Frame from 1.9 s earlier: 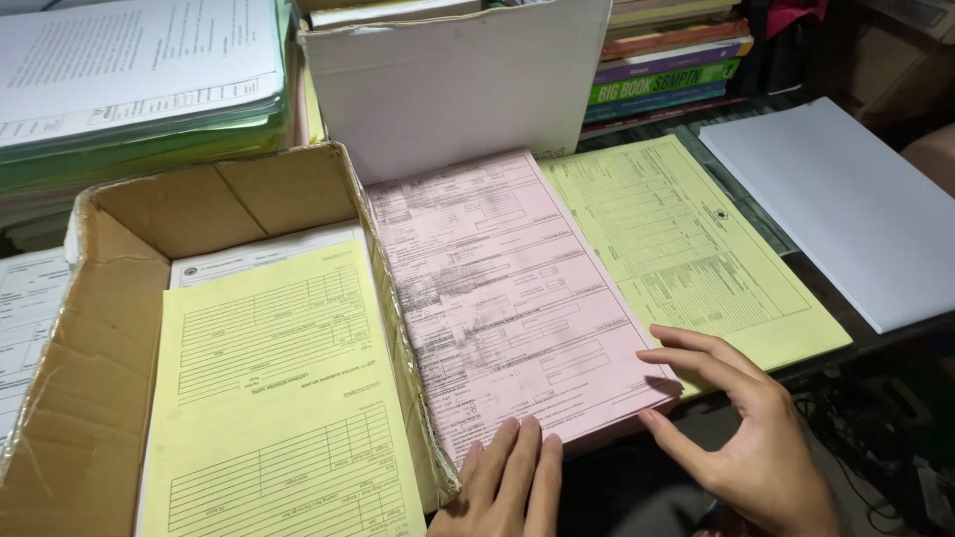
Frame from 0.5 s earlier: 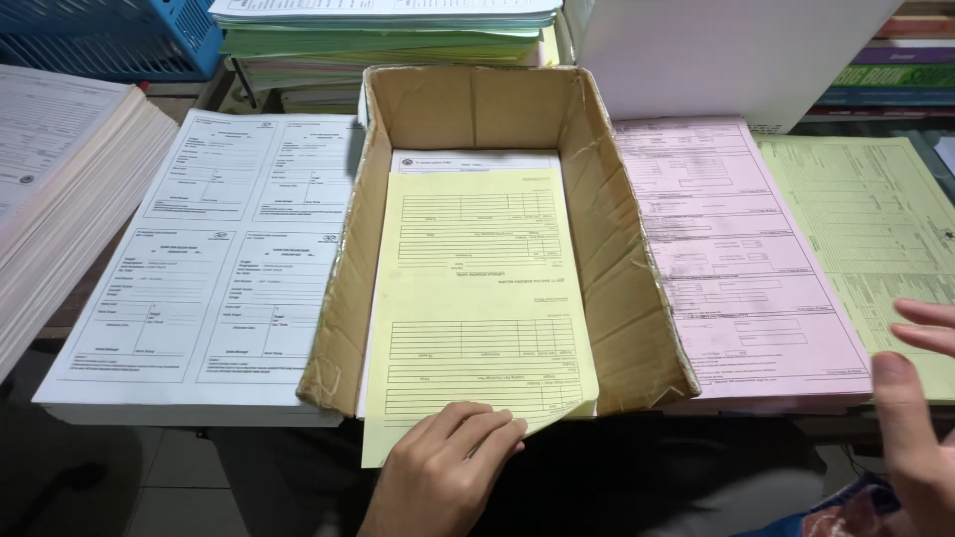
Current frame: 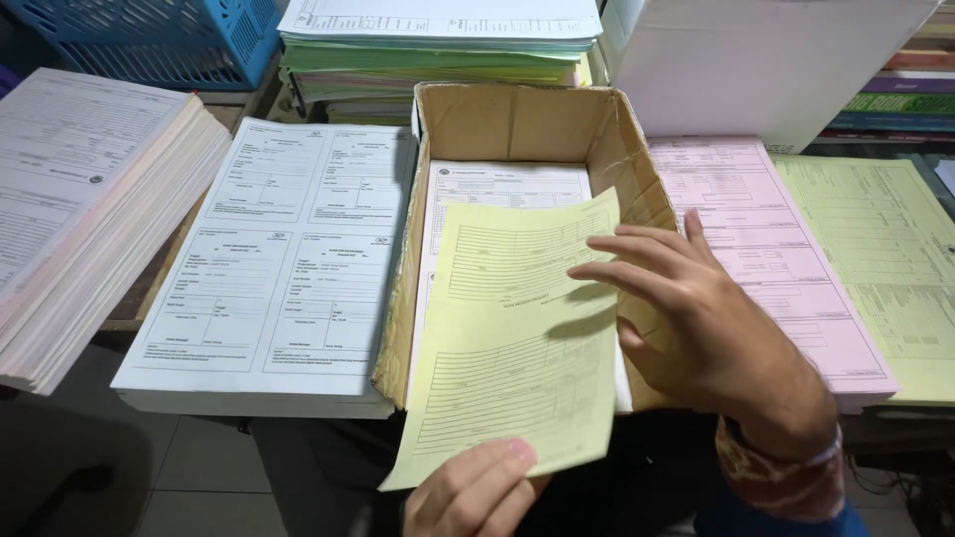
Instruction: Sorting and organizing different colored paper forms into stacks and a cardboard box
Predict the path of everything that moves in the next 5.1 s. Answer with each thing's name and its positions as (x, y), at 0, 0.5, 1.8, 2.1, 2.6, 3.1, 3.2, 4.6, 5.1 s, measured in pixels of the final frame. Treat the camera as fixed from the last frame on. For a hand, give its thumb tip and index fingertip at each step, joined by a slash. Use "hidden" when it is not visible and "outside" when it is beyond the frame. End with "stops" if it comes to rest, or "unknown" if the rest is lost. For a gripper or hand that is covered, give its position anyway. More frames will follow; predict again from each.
yellow form with two ruled tables: (515, 328) (677, 326) (886, 279) (823, 286) (862, 278) (843, 273) (844, 271) (869, 254) (869, 254)
left hand: (531, 474)/(533, 476) (563, 533)/(594, 494) (822, 159)/(849, 167) (792, 156)/(841, 176) (865, 201)/(848, 159) (892, 195)/(889, 145) (919, 190)/(909, 149) outside (532, 435)/(516, 361)
right hand: (618, 333)/(573, 272) (883, 301)/(865, 311) outside outside outside outside outside outside (806, 366)/(808, 348)

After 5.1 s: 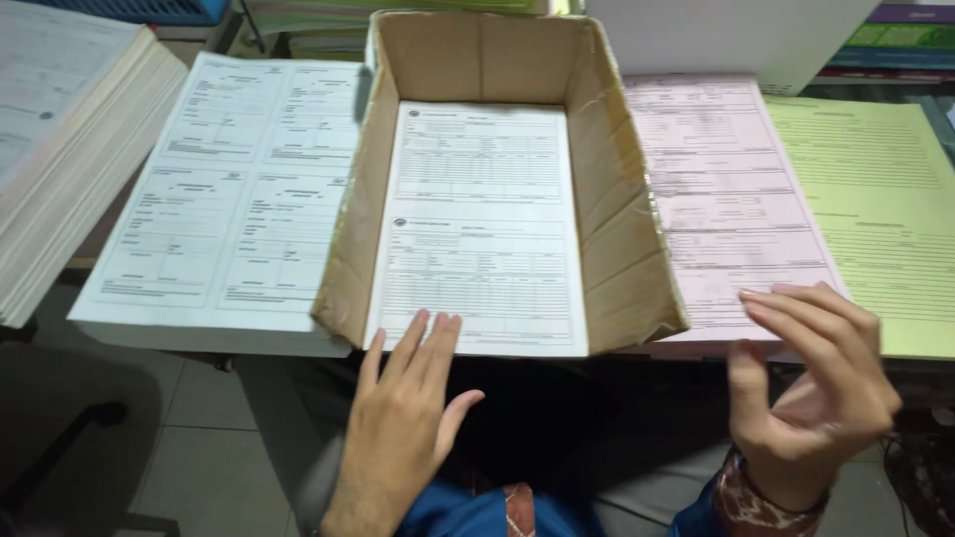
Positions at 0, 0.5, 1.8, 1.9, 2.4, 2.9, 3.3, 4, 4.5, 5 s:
white form with two round logos: (480, 216) (475, 218) (472, 212) (466, 211) (272, 193) (178, 171) (233, 178) (268, 194) (264, 196) (302, 200)
left hand: (479, 392)/(460, 318) (428, 361)/(442, 332) (420, 317)/(428, 314) (421, 308)/(423, 307) (138, 267)/(152, 266) (29, 294)/(55, 276) (141, 349)/(135, 249) (232, 64)/(214, 46) (256, 44)/(199, 16) (383, 94)/(372, 87)
right hand: (750, 328)/(754, 309) (584, 335)/(576, 315) (561, 340)/(558, 356) (546, 361)/(546, 349) (353, 358)/(340, 301) (272, 296)/(220, 284) (279, 319)/(267, 299) (289, 319)/(299, 310) (287, 311)/(309, 311) (299, 320)/(316, 314)

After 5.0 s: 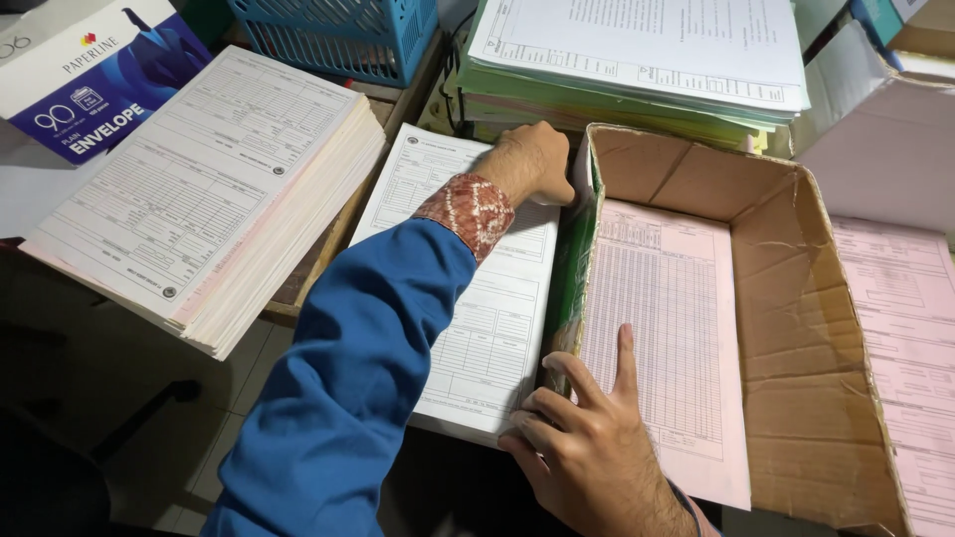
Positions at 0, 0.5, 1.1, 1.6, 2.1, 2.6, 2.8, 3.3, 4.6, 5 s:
white form with two round logos: (477, 283) (432, 262) stops
pink form with dense number grid: (664, 340) (664, 340) (647, 326) (656, 333) (694, 337) outside outside (919, 377) (901, 362) (903, 364)
left hand: (566, 191)/(549, 177) (581, 235)/(603, 194) (357, 350)/(316, 305) (457, 450)/(447, 429) (645, 467)/(660, 454) outside outside (874, 501)/(879, 484) (827, 489)/(861, 433) (848, 482)/(860, 446)
right hand: (502, 432)/(521, 432) (611, 484)/(607, 423) (678, 486)/(661, 454) (715, 484)/(688, 466) (743, 470)/(732, 452) outside outside outside outside outside

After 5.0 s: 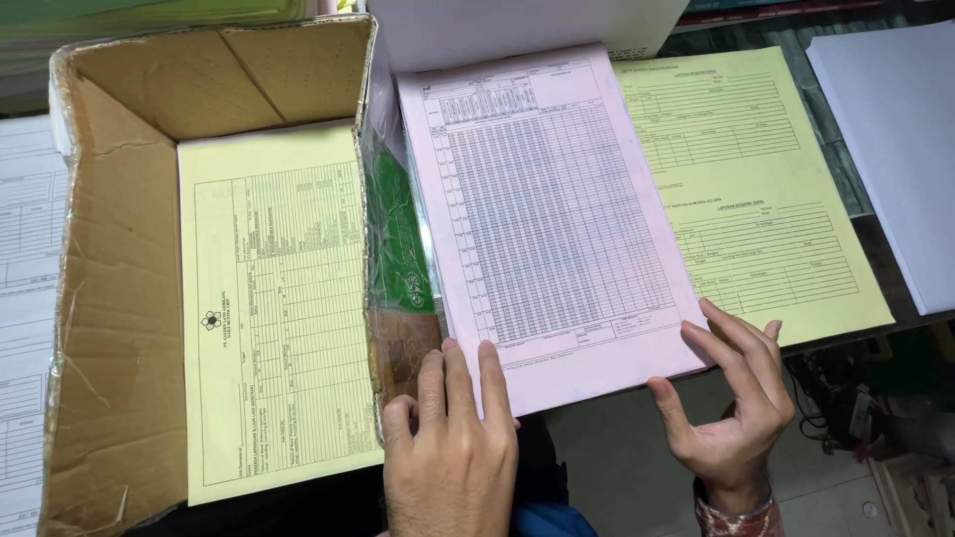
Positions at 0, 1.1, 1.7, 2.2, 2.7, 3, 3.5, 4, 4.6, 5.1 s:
pink form with dense number grid: (545, 221) (592, 271) stops
yellow form with flower logo: (279, 310) (297, 318) (309, 417) (487, 315) (885, 190) (816, 224) (754, 210) (731, 208) (741, 210) (648, 146)
left hand: (484, 385)/(485, 344) (339, 498)/(311, 440) outside (303, 496)/(323, 464) (740, 101)/(736, 93) (739, 76)/(779, 84) (695, 81)/(759, 83) (718, 116)/(728, 53) (765, 104)/(767, 48) (378, 384)/(428, 375)
right hand: (653, 372)/(682, 335) (517, 390)/(520, 334) (404, 226)/(289, 234) (764, 190)/(743, 200) (922, 364)/(912, 378) (796, 385)/(795, 374) (890, 359)/(936, 323) (875, 339)/(913, 318) (875, 340)/(902, 318) unknown

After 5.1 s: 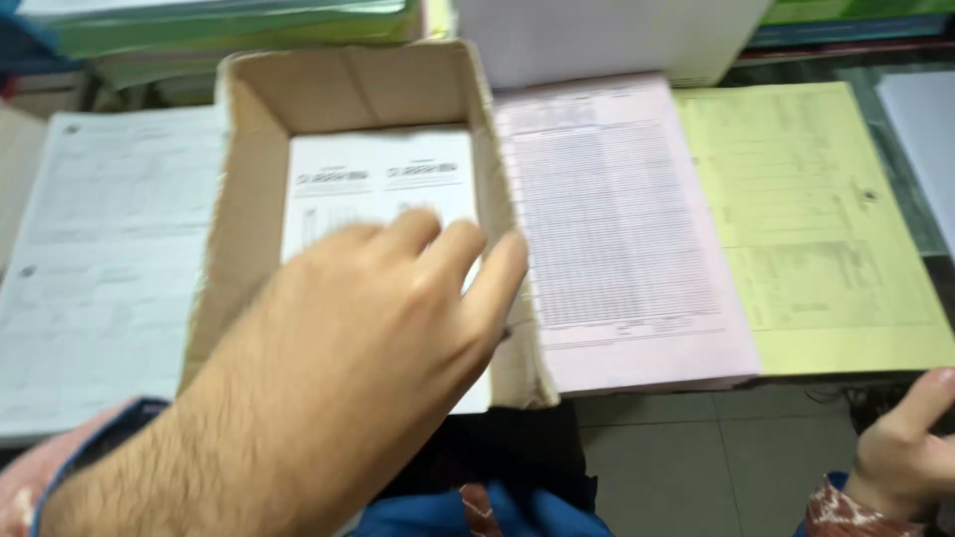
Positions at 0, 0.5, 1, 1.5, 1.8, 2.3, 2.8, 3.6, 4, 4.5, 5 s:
white CV. Arafah Mina receipt sheet: (380, 201) (384, 263) (351, 264) (333, 295) (212, 281) (34, 291) (141, 276) (174, 269) (171, 271) (140, 271) (166, 282)
left hand: (420, 320)/(461, 316) (318, 420)/(338, 401) (289, 413)/(304, 404) (162, 464)/(214, 415) outside outside outside outside outside outside outside

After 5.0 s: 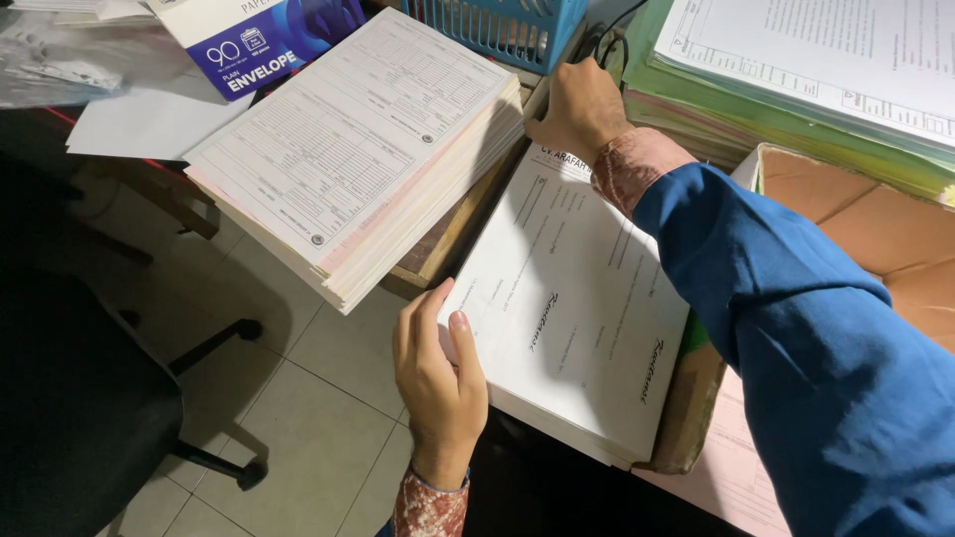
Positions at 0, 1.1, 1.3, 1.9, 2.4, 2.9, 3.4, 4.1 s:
white CV. Arafah Mina receipt sheet: (575, 291) (559, 254) stops
pink form with boxed sections: (731, 455) (803, 379) (803, 370) (843, 377) (916, 404) outside outside outside
left hand: (454, 316)/(449, 284) (762, 515)/(780, 514) (740, 505)/(771, 501) (751, 502)/(785, 499) outside outside outside outside
right hand: (537, 119)/(559, 119) outside/(846, 446) outside/(844, 447) outside/(943, 424) outside outside outside outside

